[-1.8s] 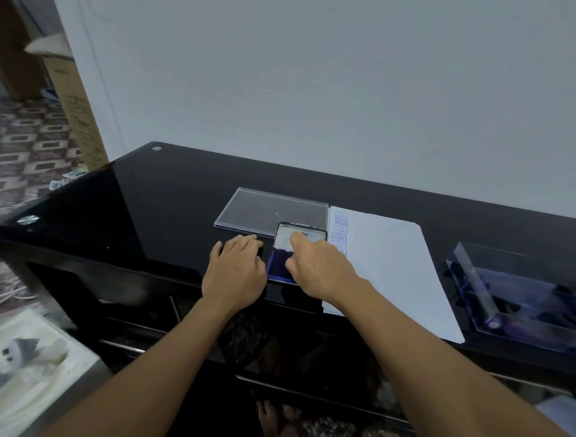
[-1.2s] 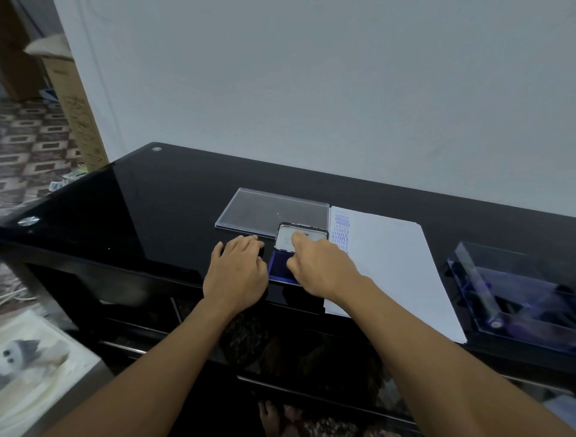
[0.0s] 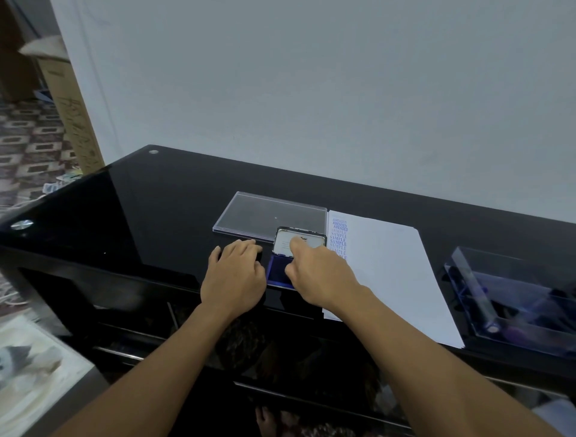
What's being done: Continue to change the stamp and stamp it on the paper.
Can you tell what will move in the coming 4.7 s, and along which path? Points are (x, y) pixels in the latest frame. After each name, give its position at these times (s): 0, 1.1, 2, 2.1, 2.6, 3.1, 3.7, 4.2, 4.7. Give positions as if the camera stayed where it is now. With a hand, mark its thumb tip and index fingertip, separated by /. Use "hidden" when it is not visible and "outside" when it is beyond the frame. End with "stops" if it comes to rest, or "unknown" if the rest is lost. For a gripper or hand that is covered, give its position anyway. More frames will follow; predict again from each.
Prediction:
black rubber stamp with light blue cap: hidden hidden (344, 274) (343, 276) (337, 281) (331, 285) hidden hidden hidden
left hand: (255, 260)/(260, 244) (270, 248)/(276, 237) (308, 249)/(310, 237) (309, 250)/(310, 237) (308, 250)/(308, 237) (306, 252)/(307, 238) (310, 254)/(311, 240) stops
right hand: (294, 259)/(301, 258) (300, 248)/(308, 252) (342, 257)/(349, 262) (339, 259)/(347, 264) (333, 262)/(341, 264) stops

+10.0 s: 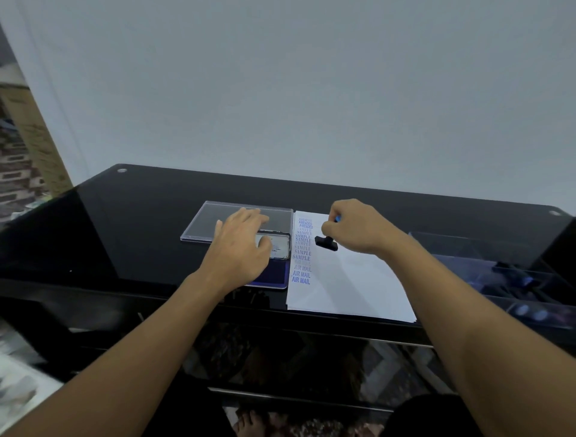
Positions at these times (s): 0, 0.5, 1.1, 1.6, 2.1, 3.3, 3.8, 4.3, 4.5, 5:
black rubber stamp with light blue cap: (328, 238) (378, 242) (449, 248) hidden hidden hidden (447, 272) stops
black rubber stamp with dark blue cap: (523, 279) (523, 279) (523, 279) (523, 279) (523, 279) (526, 254) (473, 231) (356, 230) (322, 233) (269, 244)
left hand: (263, 234)/(266, 216) (314, 225)/(315, 210) (416, 234)/(414, 221) (431, 241)/(425, 224) (460, 240)/(456, 224) (486, 240)/(481, 228) (411, 224)/(408, 207) (301, 224)/(302, 222) (273, 225)/(267, 208) (226, 243)/(224, 229)
right hand: (328, 224)/(332, 228) (390, 225)/(387, 235) (458, 246)/(463, 244) (439, 253)/(441, 251) (499, 235)/(491, 241) (519, 252)/(521, 255) (475, 217)/(473, 222) (356, 217)/(358, 222) (321, 218)/(323, 224) (267, 234)/(277, 238)

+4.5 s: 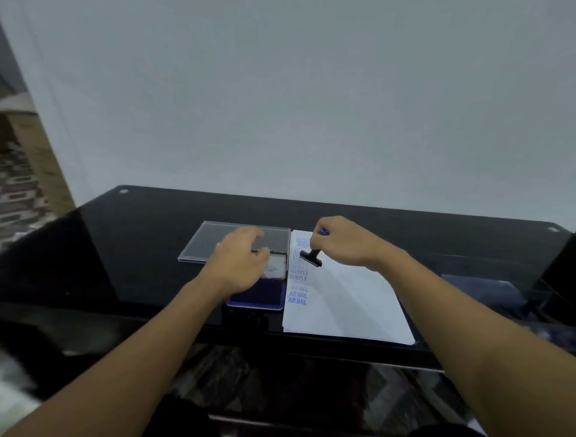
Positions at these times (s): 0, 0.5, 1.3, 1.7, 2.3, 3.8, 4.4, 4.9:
black rubber stamp with dark blue cap: (314, 253) (258, 265) (250, 273) stops
left hand: (265, 246)/(261, 229) (220, 264)/(218, 250) (218, 280)/(218, 261) stops
right hand: (313, 239)/(315, 244) (260, 255)/(270, 259) (247, 279)/(254, 277) stops

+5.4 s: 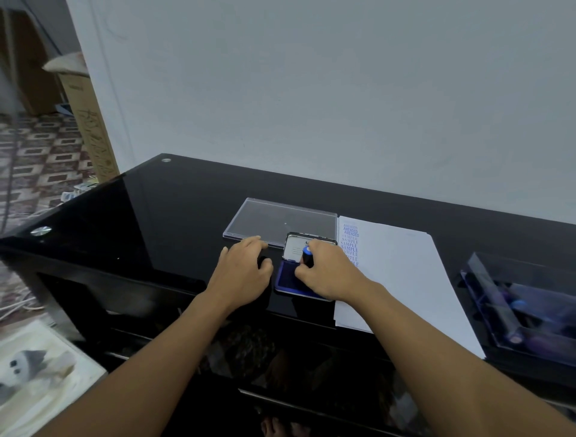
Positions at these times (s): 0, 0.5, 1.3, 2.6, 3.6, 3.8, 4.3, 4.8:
black rubber stamp with dark blue cap: (308, 258) (330, 246) (353, 287) (350, 281) (350, 286) (350, 288) (350, 283) (349, 289)
left hand: (266, 257)/(266, 245) (288, 243)/(287, 225) (319, 262)/(319, 246) (319, 267)/(319, 246) (319, 265)/(318, 245) (318, 266)/(319, 246) (317, 263)/(318, 244) (316, 263)/(316, 241)
right hand: (300, 265)/(307, 263) (323, 242)/(339, 246) (352, 266)/(356, 277) (345, 276)/(355, 285) (343, 277)/(354, 284) (342, 280)/(353, 287) (344, 277)/(355, 284) (341, 282)/(354, 287)

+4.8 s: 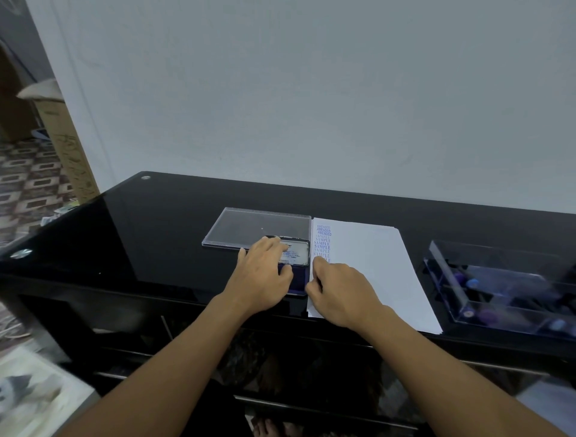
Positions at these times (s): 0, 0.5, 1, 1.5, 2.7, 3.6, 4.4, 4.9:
black rubber stamp with dark blue cap: (318, 282) (318, 280) (321, 267) (316, 254) (269, 256) hidden hidden hidden
left hand: (287, 261)/(287, 241) (285, 258)/(286, 240) (274, 256)/(274, 239) (267, 252)/(268, 234) (244, 269)/(244, 253) stops
right hand: (311, 276)/(321, 279) (311, 275)/(321, 277) (322, 257)/(327, 264) (320, 236)/(321, 242) (264, 254)/(272, 261) stops

